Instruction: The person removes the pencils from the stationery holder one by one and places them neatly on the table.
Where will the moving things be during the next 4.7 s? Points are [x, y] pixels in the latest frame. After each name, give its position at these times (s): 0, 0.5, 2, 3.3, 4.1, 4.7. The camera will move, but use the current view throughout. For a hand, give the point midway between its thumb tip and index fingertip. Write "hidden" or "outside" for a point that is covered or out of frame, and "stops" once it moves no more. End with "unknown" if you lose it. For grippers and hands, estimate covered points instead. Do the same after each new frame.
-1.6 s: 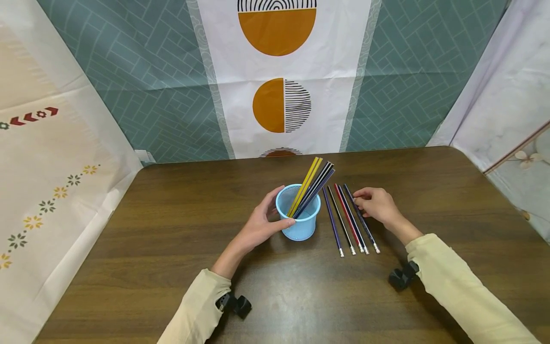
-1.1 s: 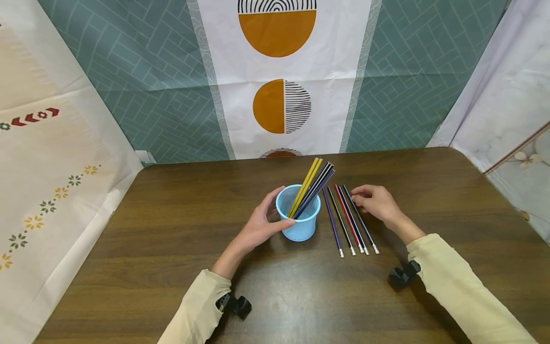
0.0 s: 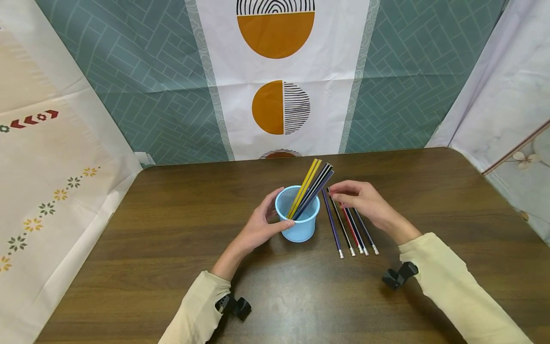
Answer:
dark blue pencil: [314, 196] [314, 196] [314, 197] [319, 190] [327, 178] [331, 173]
right hand: [330, 194] [322, 194] [316, 193] [321, 183] [328, 171] [334, 164]

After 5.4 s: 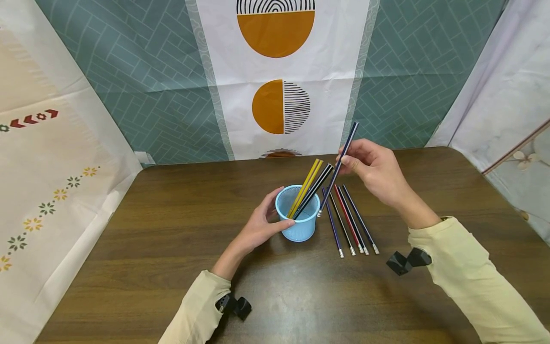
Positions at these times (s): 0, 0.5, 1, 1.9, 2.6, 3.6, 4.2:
dark blue pencil: [338, 169] [339, 177] [343, 182] [353, 192] [361, 199] [373, 206] [374, 212]
right hand: [339, 157] [338, 162] [339, 168] [346, 174] [350, 179] [359, 187] [362, 193]

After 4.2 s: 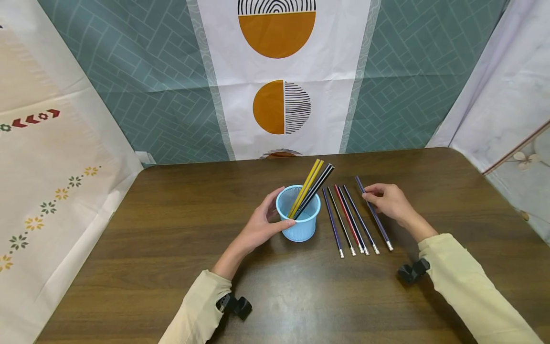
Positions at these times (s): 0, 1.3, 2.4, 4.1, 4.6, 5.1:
dark blue pencil: [374, 213] [370, 217] [367, 219] [370, 224] stops
right hand: [362, 194] [359, 199] [360, 199] [339, 194] [328, 192] [321, 193]

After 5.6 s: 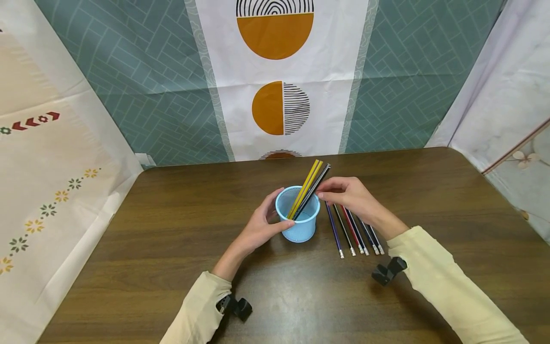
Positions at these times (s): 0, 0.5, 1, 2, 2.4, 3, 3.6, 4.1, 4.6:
black pencil: [312, 193] [315, 197] [315, 196] [322, 186] [322, 184] [328, 175] [334, 162] [342, 167] [346, 178]
right hand: [316, 194] [317, 194] [316, 193] [323, 179] [322, 177] [328, 164] [334, 150] [342, 148] [343, 161]

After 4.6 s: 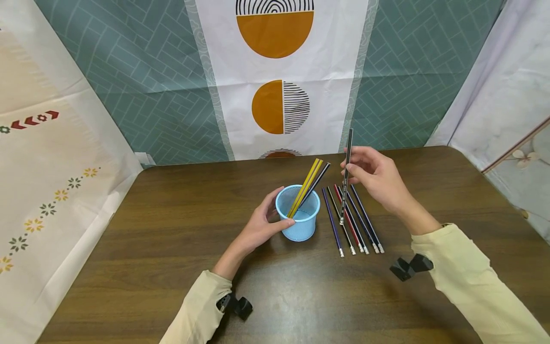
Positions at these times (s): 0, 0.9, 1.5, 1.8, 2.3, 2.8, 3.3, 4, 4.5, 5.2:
black pencil: [346, 177] [352, 192] [355, 197] [356, 200] [364, 203] [374, 203] [374, 209] [374, 212] stops
right hand: [342, 159] [346, 170] [349, 174] [351, 177] [355, 180] [365, 184] [366, 190] [365, 196] stops

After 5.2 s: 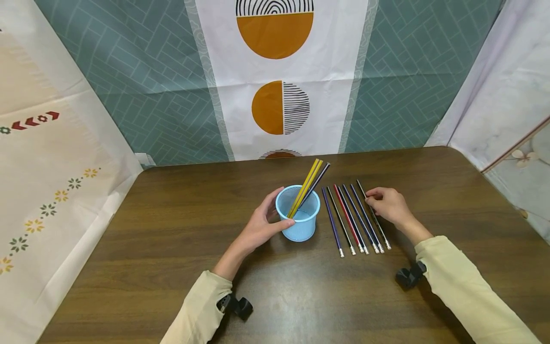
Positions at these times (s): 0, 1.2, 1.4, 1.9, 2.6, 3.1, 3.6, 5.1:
black pencil: [374, 214] [378, 224] stops
right hand: [365, 198] [366, 196] [365, 193] [344, 190] [324, 195] [317, 194] [314, 194] [319, 188]

